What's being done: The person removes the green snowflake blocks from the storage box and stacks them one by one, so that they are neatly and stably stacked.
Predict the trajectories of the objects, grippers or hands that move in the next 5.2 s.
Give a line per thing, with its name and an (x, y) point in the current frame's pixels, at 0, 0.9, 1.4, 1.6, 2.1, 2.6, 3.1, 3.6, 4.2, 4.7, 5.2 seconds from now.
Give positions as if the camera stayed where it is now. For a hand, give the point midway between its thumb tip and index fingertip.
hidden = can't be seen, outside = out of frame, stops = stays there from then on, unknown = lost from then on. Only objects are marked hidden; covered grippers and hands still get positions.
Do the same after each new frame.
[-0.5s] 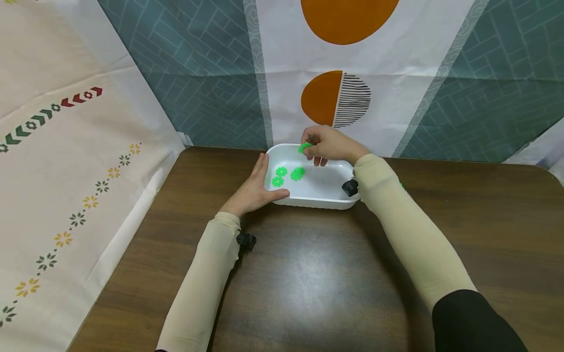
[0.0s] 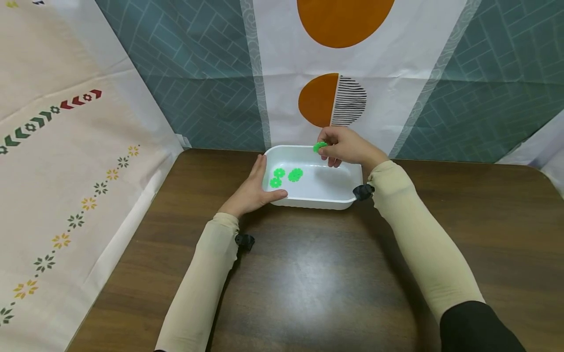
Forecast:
green snowflake block: (320, 147) (378, 148) (397, 171) (396, 178) (394, 184) stops
right hand: (317, 150) (375, 146) (394, 168) (395, 175) (393, 180) (391, 181) (390, 181) (390, 181) (390, 181) (391, 181) (394, 159)

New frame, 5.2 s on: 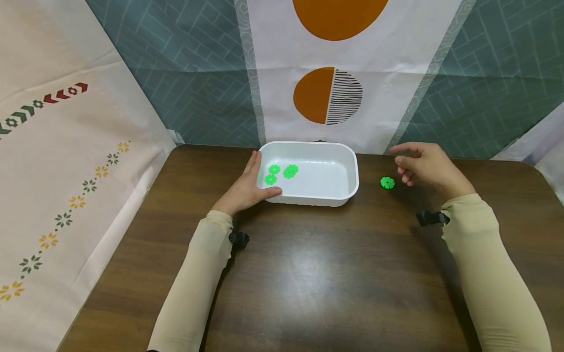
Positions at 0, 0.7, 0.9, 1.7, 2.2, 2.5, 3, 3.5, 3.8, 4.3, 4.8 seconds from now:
green snowflake block: (289, 173) (289, 173) (289, 173) (289, 173) (288, 173) (288, 170) (291, 156) (304, 136) (315, 125) (340, 132) (384, 148)
right hand: (391, 156) (328, 136) (316, 134) (286, 158) (287, 172) (288, 170) (289, 158) (300, 139) (309, 127) (335, 129) (383, 145)

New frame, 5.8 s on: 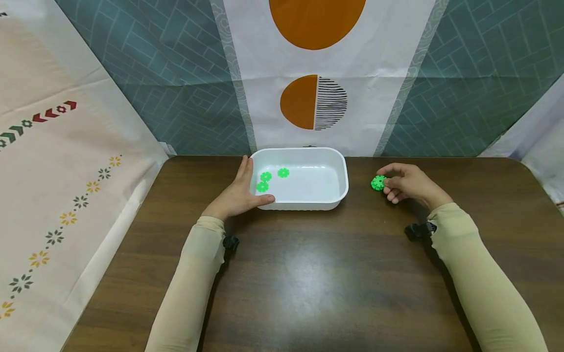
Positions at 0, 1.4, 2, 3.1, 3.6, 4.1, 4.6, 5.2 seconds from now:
right hand: (379, 177) (376, 179) (376, 179) (376, 169) (354, 150) (318, 140) (288, 147) (275, 161)

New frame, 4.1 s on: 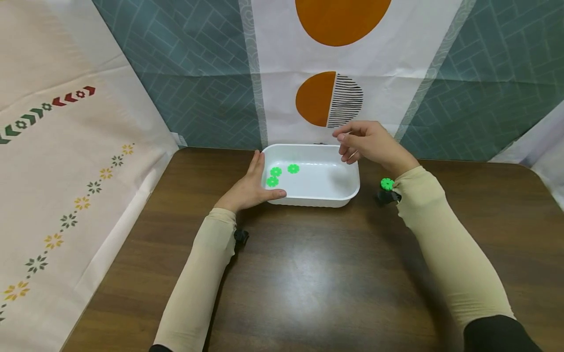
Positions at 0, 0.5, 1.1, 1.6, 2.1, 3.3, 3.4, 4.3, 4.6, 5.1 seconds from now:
green snowflake block: (293, 168) (293, 168) (293, 168) (293, 169) (294, 173) (304, 138) (308, 138) (357, 153) (373, 153) (388, 161)
right hand: (333, 138) (302, 143) (287, 157) (292, 171) (294, 174) (302, 142) (306, 141) (353, 156) (368, 154) (384, 159)

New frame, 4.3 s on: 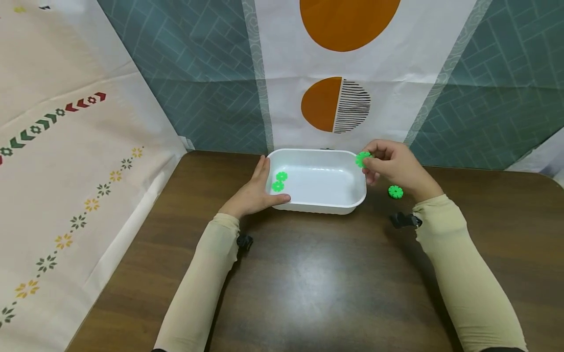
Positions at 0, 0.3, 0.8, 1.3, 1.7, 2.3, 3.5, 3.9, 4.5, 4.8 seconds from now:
green snowflake block: (363, 159) (380, 160) (397, 168) (404, 181) (399, 188) (397, 189) stops
right hand: (359, 162) (375, 160) (392, 166) (401, 178) (398, 185) (397, 186) (397, 186) (397, 186) (398, 185) (401, 181)

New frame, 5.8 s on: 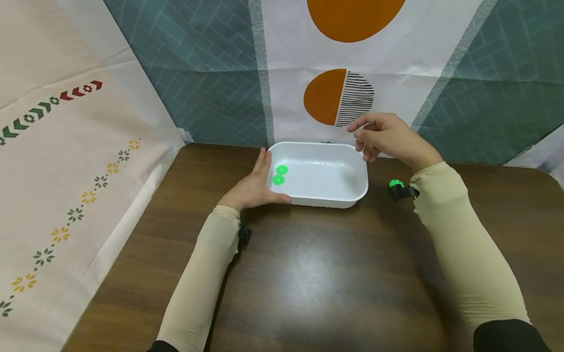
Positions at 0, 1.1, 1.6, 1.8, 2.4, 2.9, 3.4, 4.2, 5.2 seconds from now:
green snowflake block: (282, 170) (282, 170) (283, 170) (287, 168) (304, 142) (347, 142) (399, 151) (405, 176) (400, 183)
right hand: (349, 133) (281, 164) (283, 172) (287, 170) (302, 146) (341, 140) (392, 148) (407, 173) (401, 180)

